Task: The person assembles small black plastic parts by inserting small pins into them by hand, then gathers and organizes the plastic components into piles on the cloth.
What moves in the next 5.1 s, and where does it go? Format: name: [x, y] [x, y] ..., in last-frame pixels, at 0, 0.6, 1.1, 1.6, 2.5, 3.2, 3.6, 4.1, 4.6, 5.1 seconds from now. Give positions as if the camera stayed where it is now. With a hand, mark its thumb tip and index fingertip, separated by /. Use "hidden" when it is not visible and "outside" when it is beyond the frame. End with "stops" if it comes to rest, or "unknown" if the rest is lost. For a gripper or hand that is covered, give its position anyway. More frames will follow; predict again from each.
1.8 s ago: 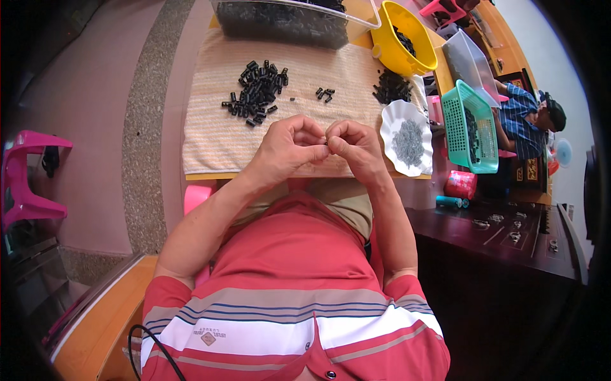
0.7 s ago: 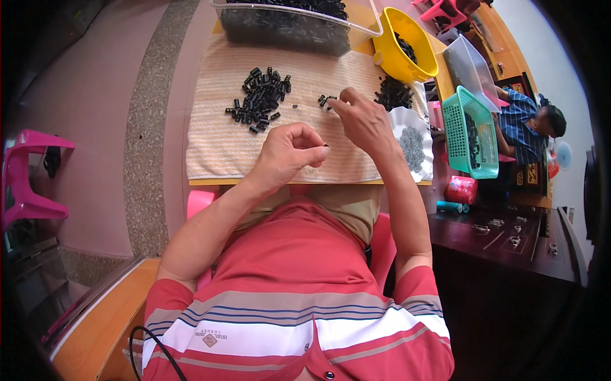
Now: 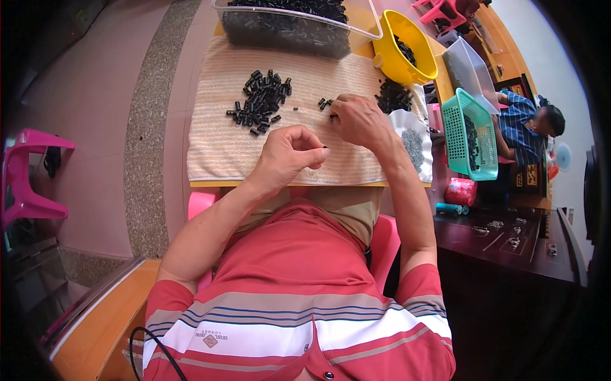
small black plastic insert: [332, 115] [333, 113] [332, 140] [332, 148] [327, 148] [326, 150] [330, 147] hidden hidden hidden
left hand: [327, 153]/[322, 151] [325, 151]/[319, 149] [325, 149]/[319, 146] [328, 155]/[321, 148] [323, 154]/[313, 149] [323, 154]/[312, 149] [325, 152]/[316, 148] [310, 143]/[305, 136] [278, 111]/[275, 107] [284, 110]/[279, 108]
right hand: [338, 118]/[340, 114] [340, 119]/[336, 111] [338, 140]/[333, 136] [335, 145]/[331, 147] [330, 150]/[328, 143] [319, 159]/[325, 141] [325, 154]/[330, 137] [416, 68]/[427, 58] [314, 101]/[316, 89] [292, 94]/[291, 84]

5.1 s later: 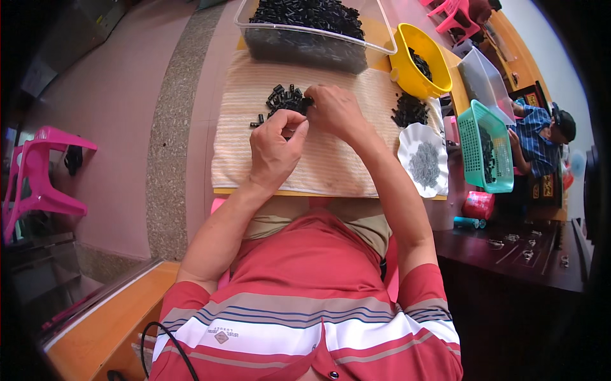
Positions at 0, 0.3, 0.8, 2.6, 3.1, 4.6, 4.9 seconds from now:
black plastic housing: hidden [317, 115] [326, 140] [335, 157] [340, 163] [349, 167] [349, 168]
left hand: [304, 124]/[300, 121] [304, 121]/[300, 119] [325, 141]/[323, 136] [339, 165]/[338, 156] [340, 168]/[340, 161] [344, 169]/[342, 164] [345, 171]/[343, 165]
right hand: [313, 108]/[311, 98] [319, 121]/[318, 101] [330, 157]/[333, 136] [413, 152]/[410, 148] [416, 150]/[411, 144] [352, 168]/[354, 162] [355, 167]/[357, 162]

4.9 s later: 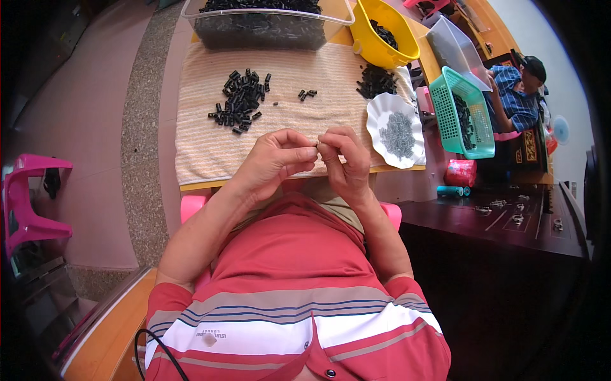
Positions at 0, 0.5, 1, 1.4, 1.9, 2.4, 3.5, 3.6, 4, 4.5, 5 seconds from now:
small black plastic insert: hidden hidden [311, 92] [311, 92] [315, 95] hidden [314, 141] stops
left hand: [310, 149]/[308, 144] [313, 155]/[308, 147] [313, 151]/[307, 146] [310, 147]/[303, 143] [310, 147]/[303, 143] [308, 144]/[301, 140] [310, 147]/[301, 142] [311, 147]/[300, 142] stops
right hand: [321, 145]/[323, 139] [321, 153]/[322, 149] [321, 152]/[316, 143] [324, 113]/[321, 101] [318, 99]/[318, 93] [324, 99]/[324, 93] [317, 142]/[312, 140] [316, 140]/[311, 140] [314, 140]/[311, 140] [315, 154]/[312, 133] [307, 154]/[312, 133]

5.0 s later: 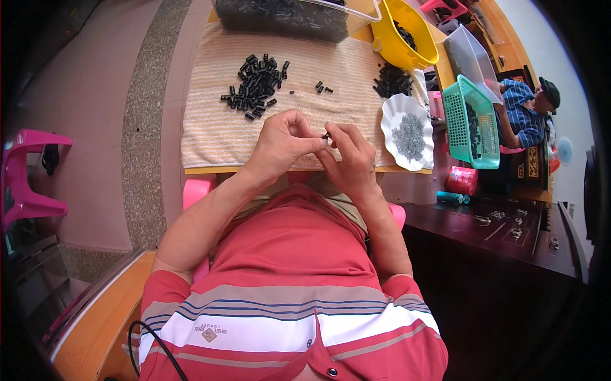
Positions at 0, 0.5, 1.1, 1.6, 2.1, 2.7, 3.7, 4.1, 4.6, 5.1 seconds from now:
black plastic housing: hidden hidden hidden hidden hidden hidden [313, 119] [319, 125] [321, 131] [322, 131]
left hand: [323, 142]/[310, 135] [323, 143]/[309, 138] [318, 135]/[308, 136] [293, 118]/[289, 112] [272, 103]/[269, 98] [282, 102]/[288, 93] [310, 121]/[312, 114] [316, 130]/[316, 123] [320, 135]/[317, 128] [320, 136]/[319, 129]
right hand: [319, 147]/[327, 126] [320, 147]/[324, 131] [376, 97]/[388, 82] [379, 75]/[385, 65] [376, 129]/[380, 118] [398, 151]/[403, 140] [403, 148]/[408, 138] [397, 136]/[398, 124] [395, 130]/[392, 120] [393, 131]/[395, 124]

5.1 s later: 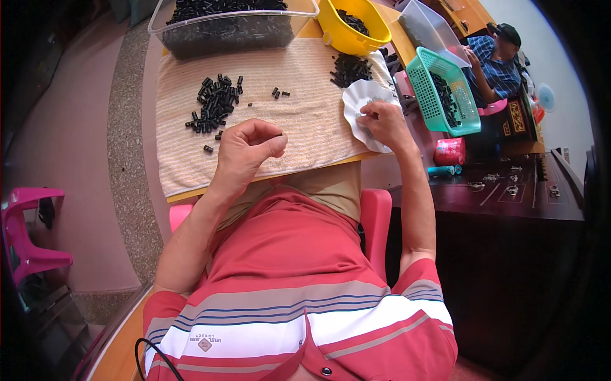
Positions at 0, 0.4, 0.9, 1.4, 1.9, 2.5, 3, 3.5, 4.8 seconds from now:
black plastic housing: [284, 134] [287, 135] [286, 132] [287, 133] [290, 136] [303, 141] [298, 143] [297, 141] [292, 136]
tiny metal pin: hidden hidden [373, 114] [374, 113] [369, 113] [307, 142] [302, 144] [300, 144] [296, 141]
left hand: [283, 140]/[281, 134] [286, 141]/[283, 136] [283, 134]/[284, 131] [284, 137]/[284, 133] [288, 140]/[288, 134] [296, 144]/[295, 139] [296, 147]/[293, 142] [294, 141]/[291, 139] [289, 137]/[285, 134]
right hand: [361, 118]/[362, 111] [367, 112]/[370, 110] [376, 116]/[373, 111] [376, 115]/[375, 115] [370, 116]/[367, 115] [313, 144]/[307, 139] [305, 146]/[301, 143] [302, 146]/[301, 142] [299, 145]/[296, 134]

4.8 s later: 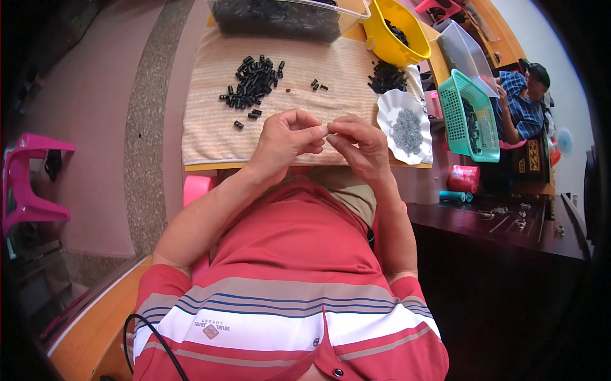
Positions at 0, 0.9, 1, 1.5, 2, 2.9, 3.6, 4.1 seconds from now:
small black plastic insert: hidden [315, 87] [315, 87] [315, 87] [316, 86] [331, 127] [333, 133] [331, 133]
left hand: [322, 128]/[318, 125] [329, 137]/[327, 131] [330, 138]/[326, 133] [326, 133]/[322, 128] [324, 130]/[317, 124] [326, 132]/[320, 125] [325, 137]/[319, 130] [322, 138]/[314, 133]
right hand: [329, 139]/[329, 127] [341, 134]/[339, 130] [341, 135]/[339, 132] [336, 134]/[330, 125] [329, 88]/[324, 79] [331, 132]/[331, 126] [332, 140]/[332, 134] [331, 141]/[328, 132]

